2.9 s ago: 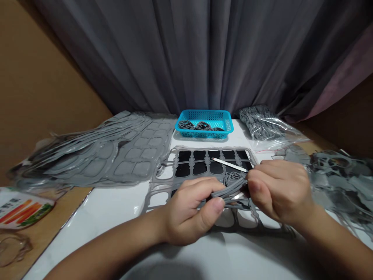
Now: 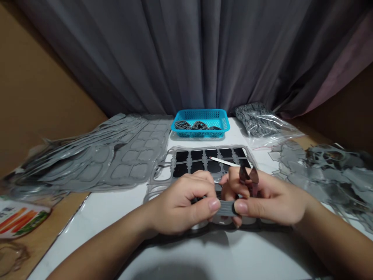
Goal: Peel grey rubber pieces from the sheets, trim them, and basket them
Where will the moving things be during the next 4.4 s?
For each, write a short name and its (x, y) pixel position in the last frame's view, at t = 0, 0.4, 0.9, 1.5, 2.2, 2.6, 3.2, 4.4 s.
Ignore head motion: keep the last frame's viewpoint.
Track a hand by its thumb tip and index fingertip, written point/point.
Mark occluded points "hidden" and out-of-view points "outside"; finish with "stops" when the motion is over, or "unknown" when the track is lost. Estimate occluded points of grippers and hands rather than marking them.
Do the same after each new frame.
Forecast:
stack of grey rubber rings: (227, 208) (226, 204) (227, 206) (225, 213) (222, 185) (222, 183) (226, 198) (226, 203)
pink thread snips: (251, 181) (259, 166) (261, 170) (268, 181) (254, 172) (254, 171) (259, 163) (237, 195)
left hand: (222, 203)/(205, 223) (211, 199)/(207, 226) (196, 190)/(214, 231) (174, 198)/(213, 236) (195, 165)/(203, 209) (194, 163)/(208, 209) (213, 191)/(222, 223) (222, 205)/(229, 227)
right hand: (238, 210)/(251, 199) (253, 185)/(256, 189) (263, 173)/(254, 190) (298, 175)/(261, 199) (266, 142)/(257, 177) (261, 142)/(253, 175) (245, 189)/(255, 180) (238, 182)/(249, 201)

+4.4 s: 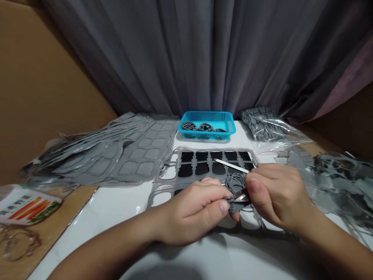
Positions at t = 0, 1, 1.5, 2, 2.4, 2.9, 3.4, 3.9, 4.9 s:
stack of grey rubber rings: (235, 203) (229, 195) (231, 199) (231, 200) (229, 208) (231, 197) (230, 202) (232, 205) (233, 196)
pink thread snips: (245, 197) (240, 181) (252, 172) (250, 173) (253, 175) (248, 171) (250, 180) (256, 177) (248, 177)
left hand: (232, 205)/(237, 227) (230, 195)/(231, 210) (233, 198)/(223, 227) (232, 200)/(227, 215) (234, 199)/(226, 224) (230, 194)/(218, 213) (235, 202)/(216, 223) (230, 208)/(220, 224) (233, 201)/(220, 221)
right hand: (248, 183)/(258, 203) (230, 201)/(238, 196) (238, 196)/(248, 188) (237, 198)/(248, 191) (240, 204)/(250, 193) (243, 193)/(245, 187) (237, 205)/(251, 195) (242, 205)/(254, 195) (242, 200)/(245, 191)

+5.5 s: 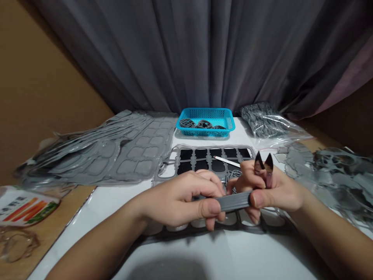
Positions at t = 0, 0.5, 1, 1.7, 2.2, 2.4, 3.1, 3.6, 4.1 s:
stack of grey rubber rings: (234, 202) (232, 200) (226, 175) (227, 177) (225, 181) (210, 145) (226, 126) (219, 127) (219, 127)
pink thread snips: (265, 171) (255, 161) (236, 199) (231, 177) (228, 165) (229, 163) (222, 167) stops
left hand: (228, 208)/(223, 226) (222, 250)/(252, 215) (159, 144)/(233, 156) (180, 151)/(239, 162) (212, 187)/(240, 171) (203, 136)/(210, 145) (230, 127)/(228, 125) (202, 152)/(201, 148) (188, 171)/(192, 188)
right hand: (252, 200)/(260, 186) (250, 185)/(253, 178) (226, 184)/(223, 175) (224, 181)/(224, 179) (225, 178)/(221, 176) (223, 161)/(227, 161) (214, 169)/(218, 167) (212, 177)/(217, 171) (211, 179)/(217, 176)

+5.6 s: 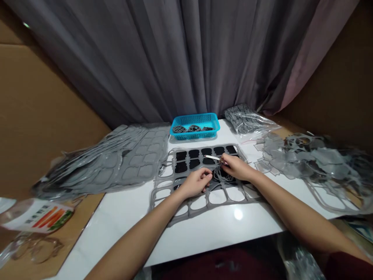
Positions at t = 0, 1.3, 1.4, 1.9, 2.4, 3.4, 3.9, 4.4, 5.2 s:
pink thread snips: (224, 162) (227, 163) (229, 162) (231, 159) (243, 147) (236, 162) (224, 175) (229, 167) (226, 164)
bunch of loose grey rubber rings: (222, 176) (212, 184) (213, 182) (214, 182) (225, 171) (218, 176) (215, 183) stops
left hand: (214, 176)/(213, 176) (209, 176)/(206, 183) (209, 179)/(209, 182) (208, 175)/(209, 181) (202, 173)/(204, 169) (198, 162)/(199, 170) (207, 172)/(210, 179) (206, 168)/(208, 176) (211, 172)/(210, 178)
right hand: (219, 167)/(219, 165) (217, 172)/(226, 169) (217, 171)/(226, 168) (217, 167)/(228, 165) (227, 154)/(238, 153) (224, 164)/(236, 166) (223, 176)/(225, 180) (218, 170)/(230, 171) (214, 176)/(218, 169)

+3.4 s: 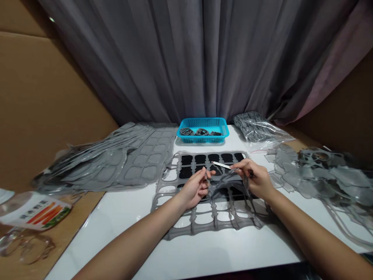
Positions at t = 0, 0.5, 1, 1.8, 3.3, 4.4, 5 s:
pink thread snips: (250, 173) (234, 185) (241, 177) (238, 173) (251, 162) (242, 175) (246, 171)
bunch of loose grey rubber rings: (228, 186) (225, 193) (224, 191) (226, 192) (226, 183) (223, 194) (224, 191)
left hand: (207, 167)/(207, 177) (217, 180)/(219, 188) (216, 175)/(217, 184) (221, 180)/(218, 187) (215, 174)/(212, 187) (227, 191)/(227, 196) (220, 181)/(217, 191)
right hand: (236, 173)/(250, 177) (233, 186)/(236, 191) (229, 179)/(243, 182) (224, 185)/(229, 178) (234, 168)/(246, 167) (228, 190)/(239, 179) (237, 185)/(243, 178)

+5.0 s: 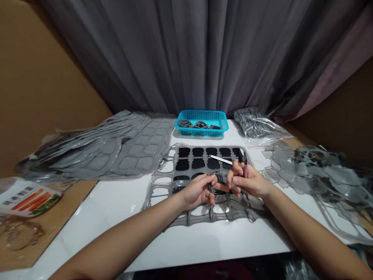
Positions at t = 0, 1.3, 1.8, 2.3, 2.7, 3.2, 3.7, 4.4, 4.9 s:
pink thread snips: (244, 166) (241, 169) (237, 170) (243, 163) (238, 168) (230, 179) (237, 184) (233, 177) (233, 172)
bunch of loose grey rubber rings: (220, 184) (214, 182) (216, 183) (215, 184) (212, 185) (216, 200) (221, 199) (222, 191) (221, 187)
left hand: (216, 175)/(213, 184) (208, 167)/(219, 182) (214, 188)/(211, 199) (211, 178)/(211, 190) (204, 167)/(215, 188) (214, 198)/(213, 220) (217, 201)/(209, 223) (223, 189)/(213, 201) (223, 182)/(221, 192)
right hand: (234, 179)/(240, 173) (226, 175)/(239, 174) (228, 192)/(234, 175) (243, 178)/(239, 174) (225, 172)/(234, 175) (229, 200)/(227, 184) (234, 213)/(234, 191) (228, 192)/(231, 186) (225, 179)/(230, 180)

